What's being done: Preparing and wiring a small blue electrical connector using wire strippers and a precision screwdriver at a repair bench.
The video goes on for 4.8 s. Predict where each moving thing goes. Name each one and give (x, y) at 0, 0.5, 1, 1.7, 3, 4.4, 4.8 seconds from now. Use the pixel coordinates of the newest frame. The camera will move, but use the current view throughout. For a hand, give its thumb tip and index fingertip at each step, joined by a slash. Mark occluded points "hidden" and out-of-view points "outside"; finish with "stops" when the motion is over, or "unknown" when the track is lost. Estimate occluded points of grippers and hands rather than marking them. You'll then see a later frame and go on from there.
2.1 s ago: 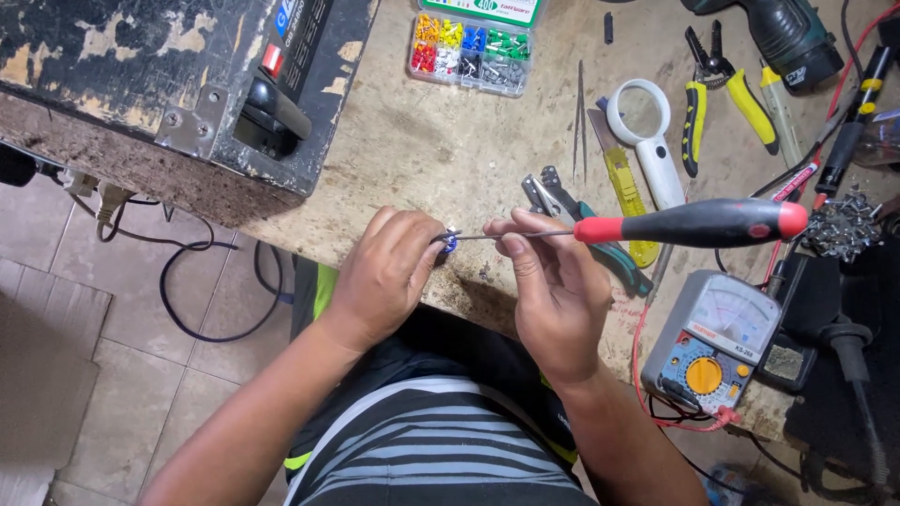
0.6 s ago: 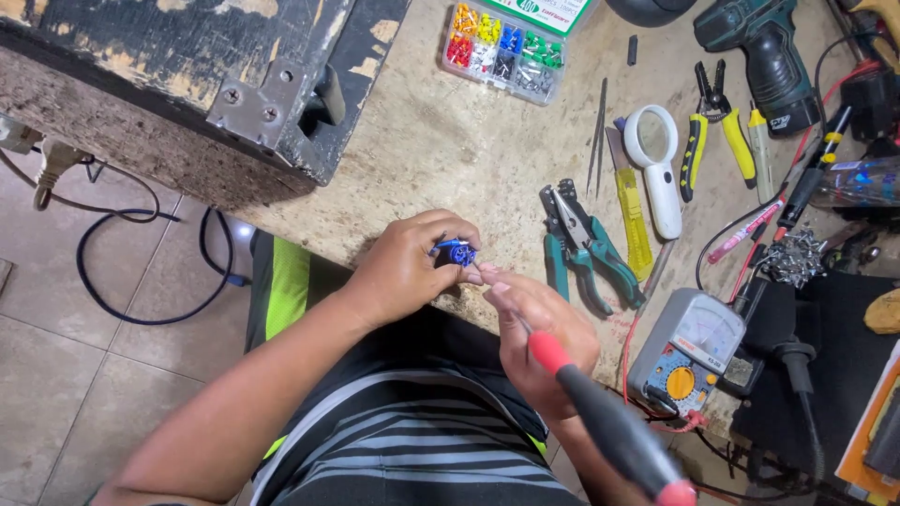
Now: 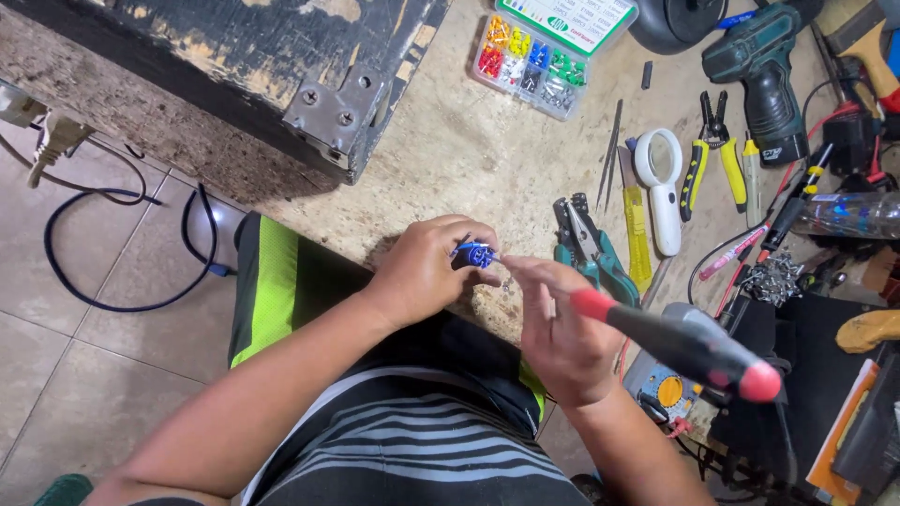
red and black screwdriver: (626, 320) (562, 379) (540, 427) (587, 349) (571, 389) (543, 196) (546, 245)
left hand: (488, 277)/(493, 245) (492, 282)/(492, 249) (476, 273)/(499, 261) (507, 289)/(494, 254) (502, 289)/(491, 258) (491, 293)/(502, 246) (489, 291)/(506, 227)
right hand: (509, 277)/(507, 279) (507, 302)/(493, 305) (508, 332)/(509, 325) (632, 388)/(613, 346) (552, 384)/(620, 461) (551, 228)/(561, 186) (499, 301)/(513, 254)

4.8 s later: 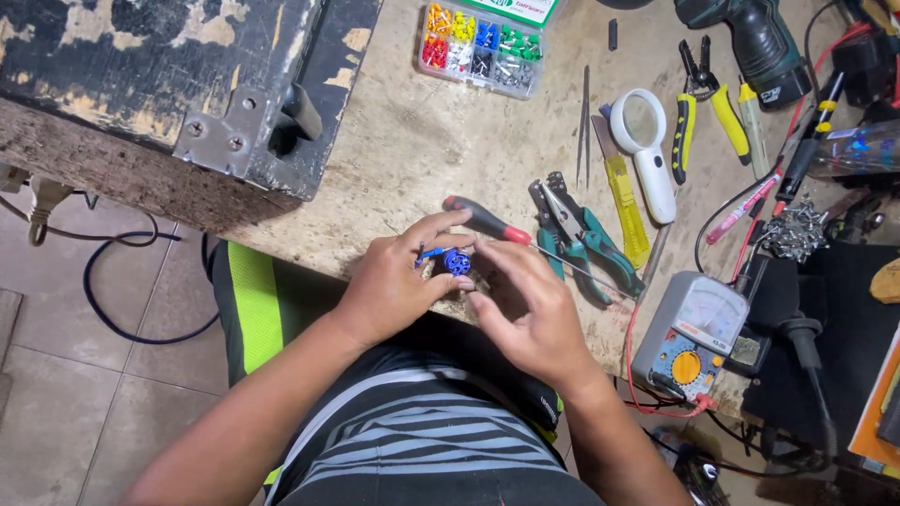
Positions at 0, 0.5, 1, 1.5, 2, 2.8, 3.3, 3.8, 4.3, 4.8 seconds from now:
small blue connector: (457, 261) (461, 257) (466, 255) (466, 259) (467, 264) (460, 269) (475, 266) (475, 266) (474, 264) (480, 271)
dark blue cable: (429, 256) (433, 257) (429, 259) (410, 276) (433, 272) (440, 273) (467, 273) (470, 265) (453, 275) (454, 278)
left hand: (464, 284)/(469, 218) (455, 275)/(470, 219) (436, 278)/(436, 241) (442, 264)/(439, 256) (451, 266)/(452, 257) (448, 272)/(454, 266) (473, 269)/(477, 262) (480, 263)/(478, 254) stops
right hand: (473, 294)/(477, 244) (452, 277)/(474, 238) (451, 268)/(472, 240) (459, 270)/(473, 241) (459, 272)/(467, 244) (453, 278)/(457, 258) (456, 272)/(467, 252) (461, 275)/(472, 249) (461, 275)/(471, 246) (507, 233)/(510, 205)

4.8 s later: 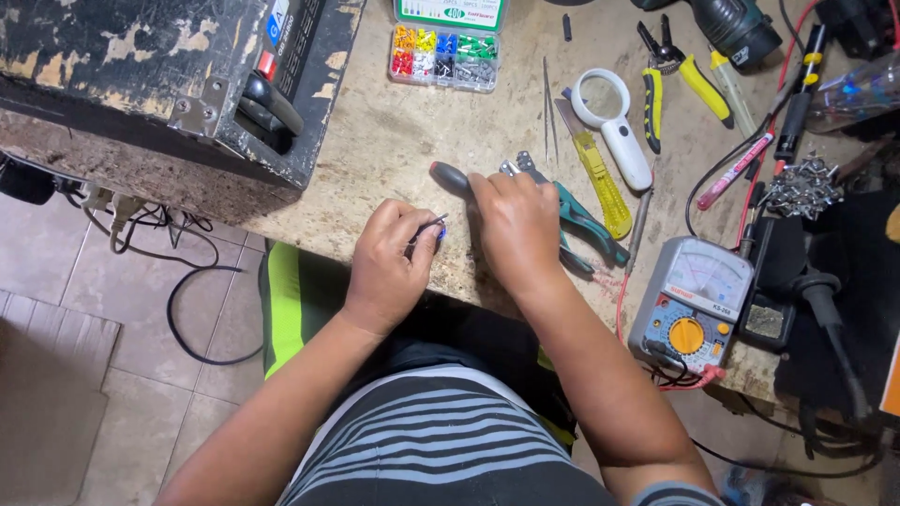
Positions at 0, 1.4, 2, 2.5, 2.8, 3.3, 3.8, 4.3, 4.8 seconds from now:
red and black screwdriver: (485, 197) (594, 204) (595, 194) (595, 185) (591, 191) (598, 197) (599, 187) (598, 192) (595, 183)
right hand: (477, 207)/(476, 180) (581, 204)/(748, 161) (592, 183)/(737, 148) (603, 180)/(738, 141) (596, 187)/(722, 150) (599, 194)/(730, 158) (603, 188)/(731, 143) (605, 190)/(731, 145) (600, 170)/(737, 135)

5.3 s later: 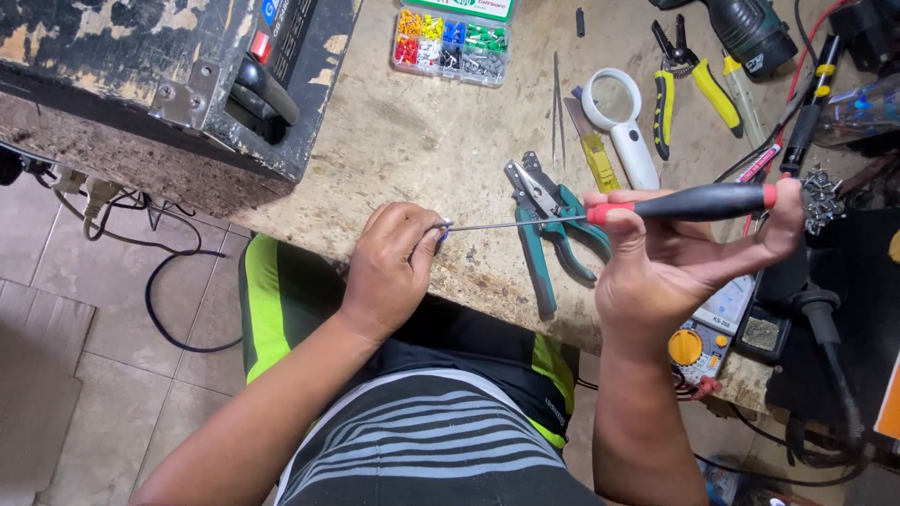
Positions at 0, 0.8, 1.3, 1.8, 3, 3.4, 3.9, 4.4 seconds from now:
red and black screwdriver: (619, 212) (622, 214) (626, 221) (627, 221) (608, 256) (588, 239) (613, 259) (595, 245)
left hand: (435, 229)/(439, 222) (433, 230)/(437, 222) (434, 230)/(438, 219) (446, 243)/(437, 224) (443, 242)/(434, 223) (443, 240)/(434, 221) (444, 243)/(434, 222) (445, 246)/(418, 227)
right hand: (619, 199)/(780, 196) (623, 201)/(771, 189) (613, 213)/(775, 205) (638, 233)/(739, 192) (604, 277)/(605, 263) (600, 261)/(602, 235) (603, 275)/(617, 266) (601, 261)/(615, 247)

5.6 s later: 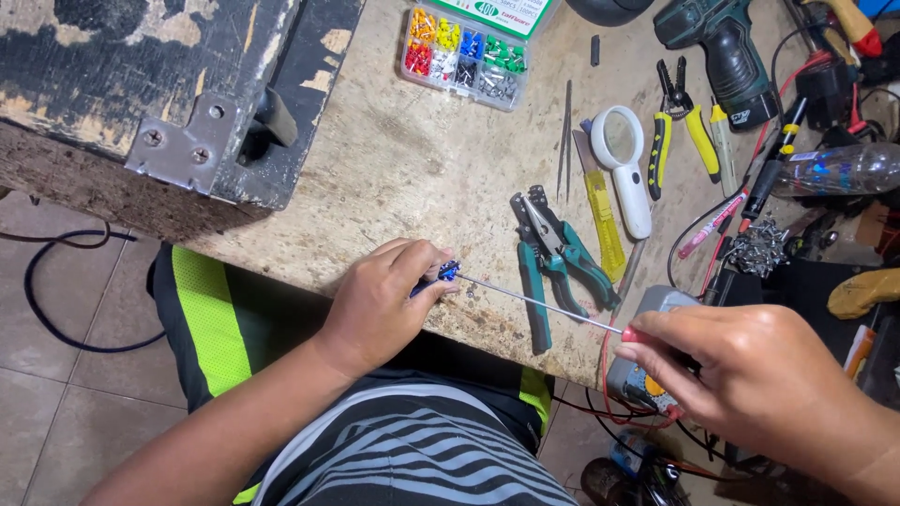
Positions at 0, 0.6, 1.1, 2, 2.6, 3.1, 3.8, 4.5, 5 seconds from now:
red and black screwdriver: (636, 336) (632, 321) (630, 322) (673, 298) (592, 230) stops
small blue connector: (449, 271) (447, 269) (448, 269) (439, 275) (461, 310) (485, 333) (455, 276) (436, 238) (436, 248)
dark blue cable: (420, 287) (421, 281) (424, 280) (403, 292) (407, 336) (446, 330) (385, 332) (390, 302) (384, 303)
left hand: (455, 287)/(436, 274) (453, 293)/(438, 259) (453, 290)/(444, 255) (450, 295)/(430, 265) (430, 311)/(437, 291) (443, 326)/(448, 319) (428, 271)/(433, 272) (413, 240)/(415, 241) (410, 249)/(410, 248)
right hand: (631, 353)/(639, 345) (649, 339)/(608, 314) (667, 350)/(607, 316) (668, 339)/(669, 298) (515, 296)/(539, 238) (466, 362)/(468, 315) (452, 313)/(462, 257) (604, 223)/(606, 212) (601, 219)/(620, 211)

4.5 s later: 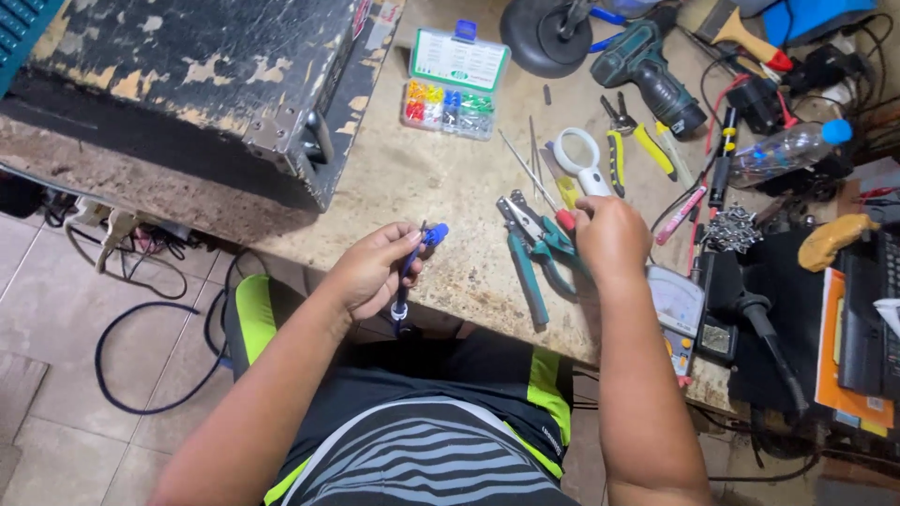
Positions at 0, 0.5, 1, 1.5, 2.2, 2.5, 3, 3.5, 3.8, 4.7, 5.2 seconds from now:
small blue connector: (436, 233) (435, 237) (434, 234) (441, 238) (438, 234) (439, 233) (444, 236) (449, 252) (451, 253) (458, 263) (466, 257)
dark blue cable: (404, 288) (398, 284) (398, 284) (401, 254) (407, 263) (409, 260) (415, 256) (433, 248) (434, 248) (444, 240) (447, 241)
yellow utility knife: (567, 190) (570, 191) (592, 176) (459, 267) (458, 269) (461, 270) (467, 273) (463, 267) (462, 267) (472, 266) (475, 272)
left hand: (418, 236)/(420, 238) (415, 238)/(416, 240) (415, 235)/(418, 236) (427, 247)/(430, 245) (425, 249)/(429, 242) (427, 248)/(431, 240) (434, 249)/(436, 238) (436, 250)/(438, 246) (435, 248)/(439, 245) (450, 246)/(445, 249) (448, 249)/(450, 248)
right hand: (575, 217)/(576, 210) (572, 214)/(588, 208) (585, 201)/(607, 197) (463, 289)/(464, 258) (463, 292)/(463, 260) (461, 294)/(460, 261) (467, 296)/(467, 263) (465, 293)/(464, 262) (463, 291)/(463, 259) (474, 290)/(472, 256) (478, 296)/(476, 261)

